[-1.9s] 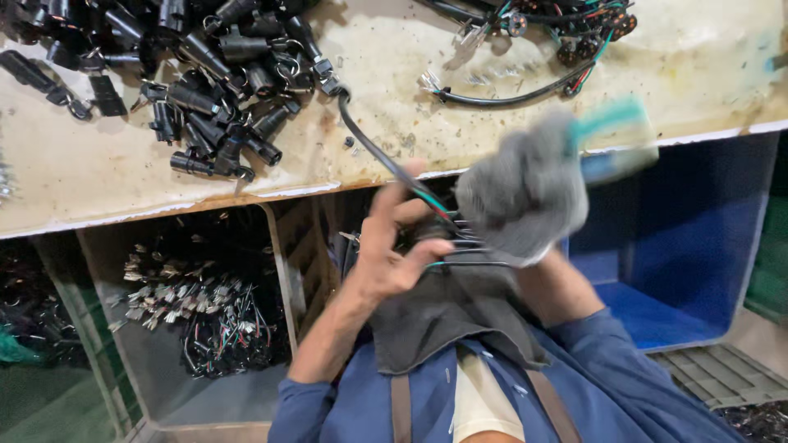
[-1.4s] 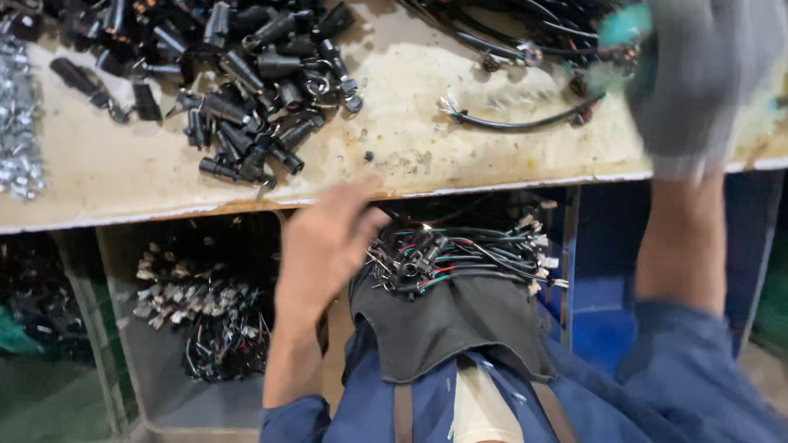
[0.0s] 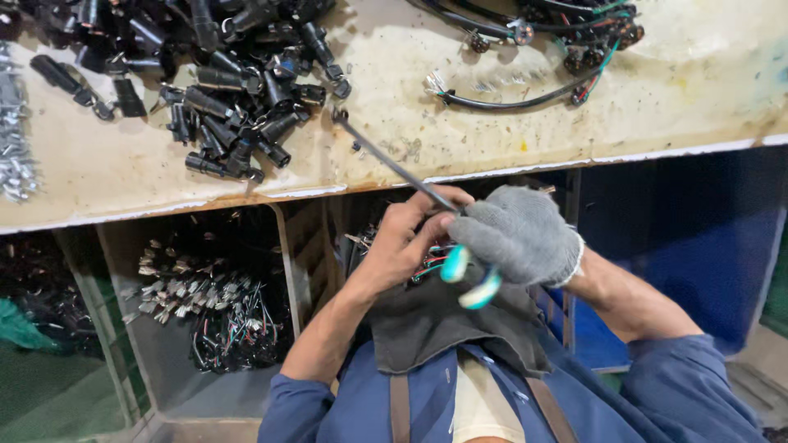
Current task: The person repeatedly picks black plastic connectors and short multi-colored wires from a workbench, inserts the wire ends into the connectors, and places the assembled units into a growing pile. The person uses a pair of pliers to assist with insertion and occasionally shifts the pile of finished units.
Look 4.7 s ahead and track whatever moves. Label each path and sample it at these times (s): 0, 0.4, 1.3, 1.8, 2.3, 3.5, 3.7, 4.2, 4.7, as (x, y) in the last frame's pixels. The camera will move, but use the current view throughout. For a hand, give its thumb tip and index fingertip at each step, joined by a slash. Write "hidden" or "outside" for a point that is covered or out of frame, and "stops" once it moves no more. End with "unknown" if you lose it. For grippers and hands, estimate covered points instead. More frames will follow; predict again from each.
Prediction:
teal-handled pliers: (470, 276) (503, 217) (488, 61) (450, 178) (479, 153) (473, 250) (477, 249) (464, 262) (506, 196)
black sleeved wire harness: hidden hidden hidden (384, 91) (396, 82) (398, 146) stops
black cylindrical connector: hidden hidden hidden hidden (297, 71) (431, 248) (431, 237) (432, 235) (439, 232)
left hand: (452, 217)/(466, 201) (458, 216)/(461, 204) (410, 254)/(416, 202) (275, 80)/(265, 53) (290, 101)/(287, 88) (434, 269)/(425, 267) (432, 262)/(416, 263) (436, 251)/(430, 239) (443, 234)/(454, 219)
right hand: (473, 233)/(463, 217) (473, 215)/(474, 201) (491, 68)/(493, 45) (466, 168)/(463, 160) (472, 157)/(473, 131) (450, 266)/(436, 229) (448, 253)/(439, 230) (451, 250)/(443, 227) (461, 224)/(462, 205)

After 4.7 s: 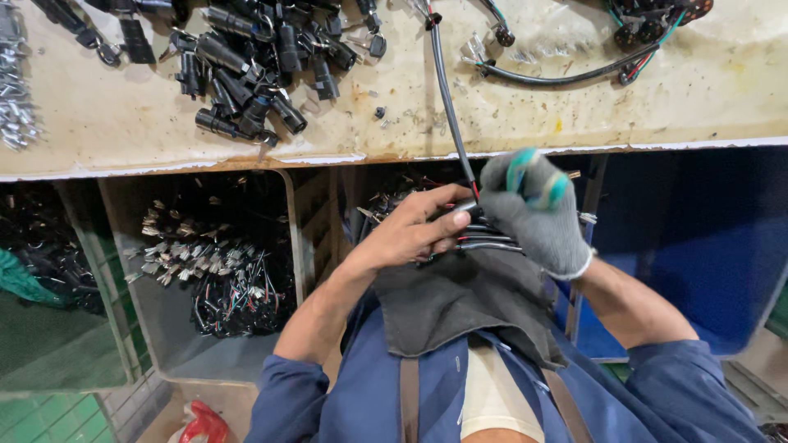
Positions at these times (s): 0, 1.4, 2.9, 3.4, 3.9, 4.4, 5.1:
teal-handled pliers: (537, 178) (489, 67) (474, 239) (494, 243) (512, 240) (632, 160) (623, 70)
black sleeved wire harness: (448, 111) (504, 267) stops
black sleeved wire harness: hidden outside (439, 108) (442, 96) (445, 106) (446, 107) hidden
black cylindrical connector: hidden hidden (438, 197) (452, 195) (457, 202) (454, 203) hidden
left hand: (466, 214)/(476, 200) (421, 164)/(416, 119) (446, 195)/(457, 180) (458, 190)/(473, 179) (466, 197)/(482, 189) (460, 203)/(470, 188) (433, 241)/(437, 210)
right hand: (485, 205)/(488, 185) (506, 67)/(508, 50) (468, 214)/(463, 197) (471, 201)/(477, 198) (476, 215)/(477, 193) (574, 168)/(556, 179) (657, 44)/(636, 34)

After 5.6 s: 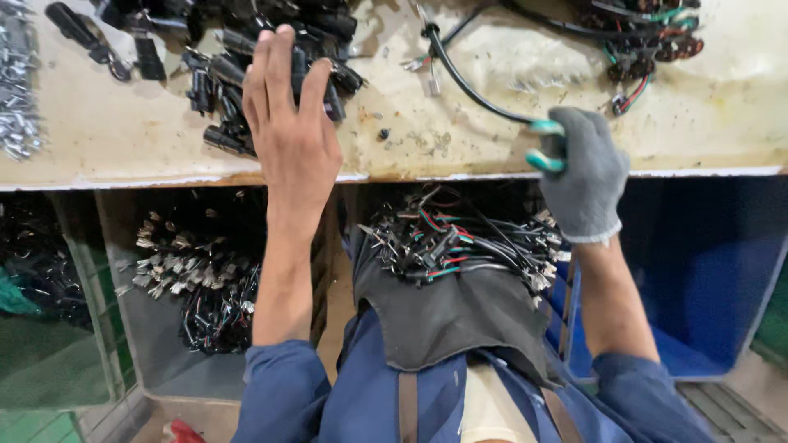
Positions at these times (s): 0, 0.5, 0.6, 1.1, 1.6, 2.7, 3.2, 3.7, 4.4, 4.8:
teal-handled pliers: (548, 145) (548, 143) (563, 144) (549, 151) (545, 150) (532, 208) (625, 205) (617, 161) (609, 109) (555, 148)
black sleeved wire harness: (478, 98) (471, 94) (473, 94) (482, 99) (480, 97) (412, 148) (415, 165) hidden hidden hidden
black cylindrical connector: hidden hidden (347, 31) (356, 166) (361, 241) (452, 219) (449, 238) hidden hidden hidden
black sleeved wire harness: hidden hidden hidden hidden hidden hidden hidden hidden (567, 49) (526, 70)
black cylindrical connector: hidden hidden hidden hidden hidden hidden hidden hidden (360, 36) (437, 171)
left hand: (315, 92)/(319, 56) (323, 16)/outside (332, 30)/outside (384, 178)/(393, 169) (371, 239)/(356, 224) (471, 224)/(470, 197) (472, 249)/(474, 204) (436, 251)/(442, 209) (369, 52)/(356, 17) (436, 180)/(453, 153)
right hand: (557, 141)/(559, 121) (547, 151)/(561, 124) (552, 146)/(566, 120) (544, 150)/(561, 136) (552, 147)/(555, 134) (496, 208)/(494, 202) (545, 211)/(546, 211) unknown

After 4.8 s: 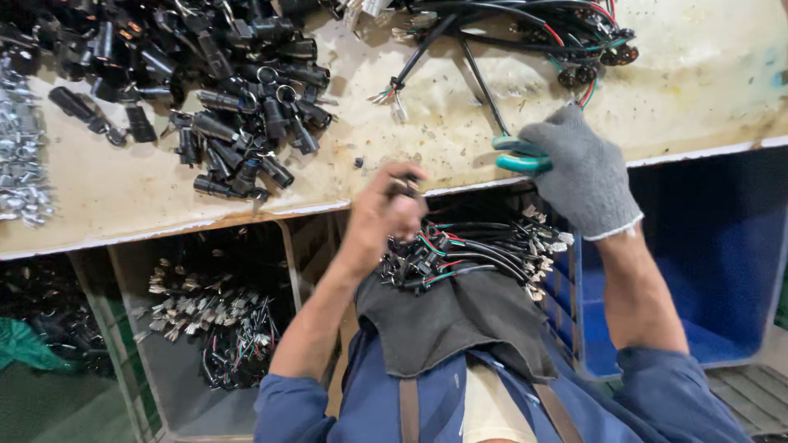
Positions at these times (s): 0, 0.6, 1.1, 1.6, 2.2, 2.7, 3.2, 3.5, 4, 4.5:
teal-handled pliers: (522, 154) (497, 218) (487, 183) (530, 131) (490, 31) (521, 109) (538, 155) (500, 156) (515, 164) (481, 266)
black sleeved wire harness: (483, 86) (454, 120) (440, 126) (437, 130) (484, 185) hidden hidden hidden hidden hidden
black cylindrical connector: (409, 191) (445, 214) (439, 217) (419, 224) hidden hidden hidden hidden hidden hidden
black sleeved wire harness: hidden hidden hidden hidden hidden (453, 96) (467, 111) (456, 96) (456, 131) (407, 160)
black cylindrical connector: hidden hidden hidden hidden hidden hidden (303, 75) (414, 190) (422, 207) (431, 232)
left hand: (407, 200)/(422, 172) (445, 215)/(456, 200) (448, 218)/(441, 191) (437, 227)/(430, 206) (474, 286)/(491, 223) (419, 292)/(434, 270) (326, 96)/(322, 62) (401, 186)/(428, 179) (418, 220)/(432, 197) (446, 231)/(448, 214)
right hand: (526, 158)/(526, 140) (483, 192)/(479, 185) (452, 196)/(459, 189) (462, 165)/(469, 161) (452, 56)/(457, 46) (531, 99)/(533, 80) (550, 162)/(546, 143) (509, 144)/(519, 136) (509, 163)/(533, 148) (456, 242)/(460, 228)

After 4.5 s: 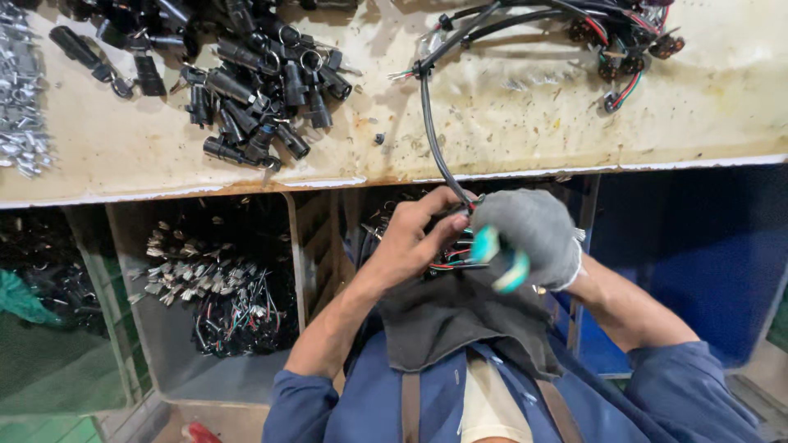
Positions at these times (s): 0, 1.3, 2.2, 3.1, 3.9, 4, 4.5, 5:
teal-handled pliers: (499, 258) (452, 23) (506, 131) (520, 112) (466, 266) (526, 186) (616, 191) (477, 119)
black sleeved wire harness: hidden hidden (478, 71) (471, 58) (428, 132) (423, 128) (403, 146) hidden
black cylindrical connector: hidden hidden (290, 72) (467, 328) (449, 207) (453, 199) (449, 211) hidden
left hand: (465, 219)/(468, 201) (475, 274)/(499, 223) (329, 94)/(303, 56) (465, 349)/(487, 341) (459, 190)/(464, 201) (460, 184)/(462, 196) (460, 190)/(462, 205) (437, 251)/(434, 230)
right hand: (475, 232)/(481, 217) (471, 36)/(478, 6) (518, 124)/(530, 104) (540, 119)/(549, 86) (470, 239)/(465, 222) (473, 225)/(476, 208) (537, 197)/(547, 195) (498, 118)/(503, 105)

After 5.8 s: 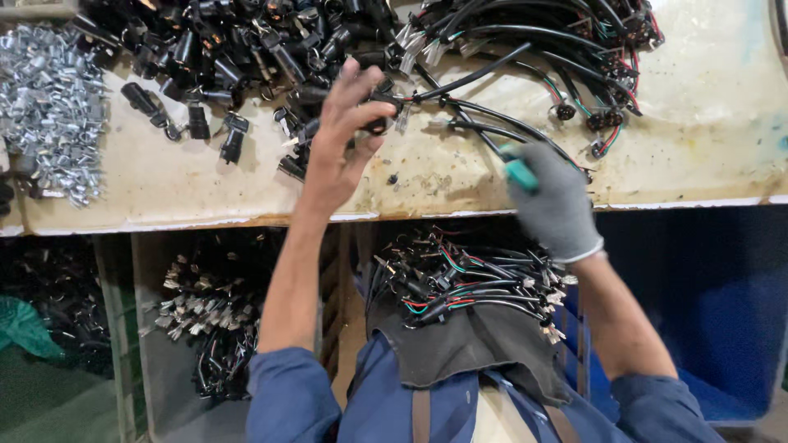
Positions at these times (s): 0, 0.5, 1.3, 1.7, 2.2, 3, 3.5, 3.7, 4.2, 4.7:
teal-handled pliers: (518, 169) (469, 294) (596, 213) (454, 125) (568, 201) (600, 179) (585, 248) (635, 259) (531, 147) (528, 195)
black sleeved wire harness: (483, 135) (447, 170) (441, 180) (477, 205) hidden hidden hidden hidden hidden hidden
black cylindrical connector: (377, 113) (445, 240) (446, 249) (484, 284) hidden hidden hidden hidden hidden hidden
black sleeved wire harness: (517, 135) (517, 135) (517, 135) (517, 135) (521, 135) (513, 125) (420, 176) (427, 195) hidden hidden
black cylindrical connector: hidden hidden hidden hidden hidden (471, 245) (456, 252) (459, 262) hidden hidden
black sleeved wire harness: hidden (509, 138) (509, 138) (509, 138) (509, 138) (509, 138) (509, 138) (509, 138) (463, 116) (485, 125)
left hand: (386, 141)/(390, 117) (451, 235)/(465, 227) (454, 248)/(459, 239) (489, 298)/(503, 247) (404, 235)/(417, 215) (467, 245)/(488, 230) (474, 259)/(476, 237) (480, 271)/(480, 247) (430, 295)/(439, 249) (350, 140)/(323, 124)
right hand: (505, 177)/(517, 160) (472, 265)/(464, 251) (524, 217)/(536, 222) (450, 135)/(459, 117) (580, 207)/(585, 198) (551, 192)/(552, 179) (514, 232)/(518, 237) (544, 241)/(541, 252) (542, 160)/(542, 133) (533, 194)/(543, 184)

